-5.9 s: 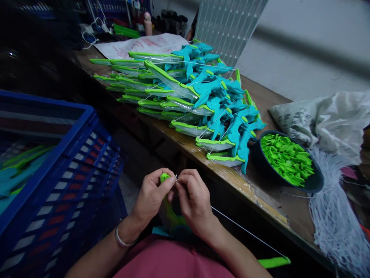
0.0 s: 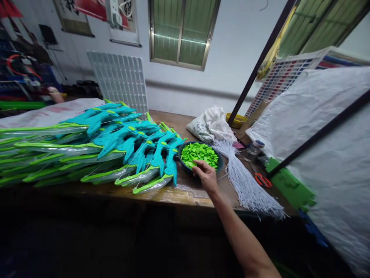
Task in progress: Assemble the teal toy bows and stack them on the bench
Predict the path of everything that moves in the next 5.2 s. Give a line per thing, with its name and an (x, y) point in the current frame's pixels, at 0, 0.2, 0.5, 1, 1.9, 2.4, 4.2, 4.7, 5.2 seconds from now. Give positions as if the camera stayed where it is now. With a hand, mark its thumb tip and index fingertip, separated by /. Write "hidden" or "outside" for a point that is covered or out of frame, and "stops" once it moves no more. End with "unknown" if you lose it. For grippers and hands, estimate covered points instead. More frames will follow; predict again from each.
teal and green toy bow: hidden (122, 184) (154, 191) (140, 193) (130, 236) (131, 241) hidden outside outside
small green plastic cap: (193, 164) (185, 189) (168, 211) (149, 202) (132, 243) (131, 245) hidden hidden hidden
right hand: (192, 165)/(191, 162) (189, 190)/(186, 190) (174, 210)/(173, 206) (155, 201)/(153, 198) (131, 230)/(133, 230) (134, 238)/(133, 233) (193, 157)/(195, 155) (181, 149)/(188, 155) outside

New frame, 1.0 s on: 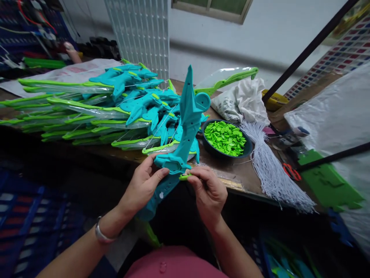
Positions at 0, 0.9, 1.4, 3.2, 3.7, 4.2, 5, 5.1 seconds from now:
teal and green toy bow: (172, 165) (164, 202) (163, 205) hidden (54, 189) (56, 238) (37, 260) (38, 259)
small green plastic cap: (184, 177) (166, 208) (163, 208) hidden hidden hidden hidden hidden
small green plastic cap: hidden hidden hidden hidden hidden (60, 256) (33, 271) (35, 271)
left hand: (171, 166)/(169, 154) (164, 208)/(169, 203) (162, 220)/(163, 206) unknown
right hand: (190, 176)/(189, 174) (164, 198)/(166, 197) (166, 204)/(165, 200) (217, 136)/(220, 135) (211, 125)/(216, 133) (83, 239)/(63, 248) (58, 248)/(30, 264) (61, 244)/(31, 263)

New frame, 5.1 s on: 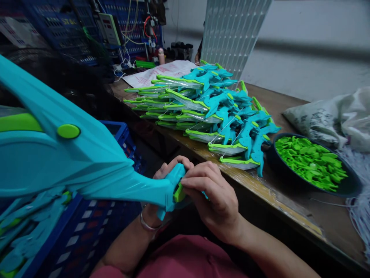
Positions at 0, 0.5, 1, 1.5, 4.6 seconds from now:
teal and green toy bow: (173, 187) (173, 188) (172, 183) (177, 182) (185, 200)
small green plastic cap: (179, 193) (179, 191) (179, 181) (182, 174) (184, 203)
left hand: (166, 161)/(186, 168) (169, 161)/(186, 167) (165, 160)/(179, 162) (174, 158)/(180, 159) (216, 201)/(221, 206)
right hand: (185, 185)/(181, 187) (187, 185)/(183, 183) (167, 219)/(177, 182) (187, 198)/(184, 175) (251, 227)/(245, 224)

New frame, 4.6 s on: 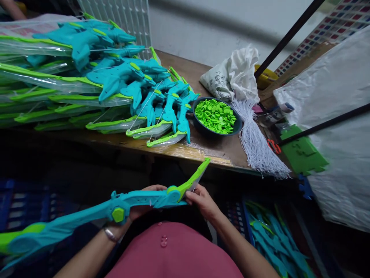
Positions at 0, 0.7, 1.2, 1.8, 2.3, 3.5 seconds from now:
teal and green toy bow: (119, 210) (126, 229) (126, 235) (129, 237) (139, 231) hidden
small green plastic cap: (118, 215) (126, 238) hidden hidden hidden hidden
white bowstring: hidden (199, 186) (204, 195) (199, 200) (202, 187) (252, 181)
left hand: (157, 187)/(165, 188) (166, 224)/(184, 199) (167, 222)/(185, 187) (170, 216)/(183, 216) (169, 221)/(178, 216) unknown
right hand: (186, 192)/(185, 191) (200, 190)/(199, 188) (214, 205)/(199, 210) (195, 172)/(181, 183) (225, 161)/(221, 163) (222, 179)/(216, 180)

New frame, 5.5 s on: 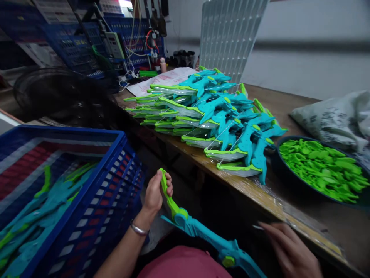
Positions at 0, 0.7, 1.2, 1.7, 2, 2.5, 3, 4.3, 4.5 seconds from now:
teal and green toy bow: (230, 256) (158, 208) (159, 208) (168, 218) (174, 225) (225, 264) (221, 262) (206, 249) (206, 251)
white bowstring: hidden (164, 209) (163, 209) (159, 210) (241, 240) (194, 198) (264, 257) (261, 253) (259, 250)
left hand: (161, 169)/(168, 177) (148, 204)/(167, 210) (147, 206)/(168, 212) unknown

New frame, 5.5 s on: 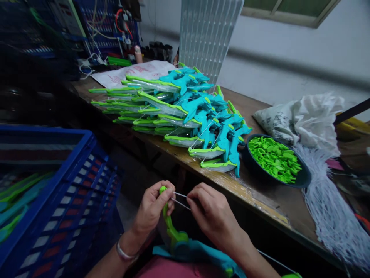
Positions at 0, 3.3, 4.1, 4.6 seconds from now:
teal and green toy bow: hidden (188, 149) (214, 227) (205, 225)
small green plastic cap: hidden (263, 191) (231, 236) (208, 229)
left hand: (173, 189)/(173, 197) (188, 185)/(184, 150) (210, 237)/(204, 233) (201, 234)/(195, 225)
right hand: (189, 198)/(187, 204) (270, 198)/(261, 185) (231, 236)/(229, 232) (209, 224)/(208, 225)

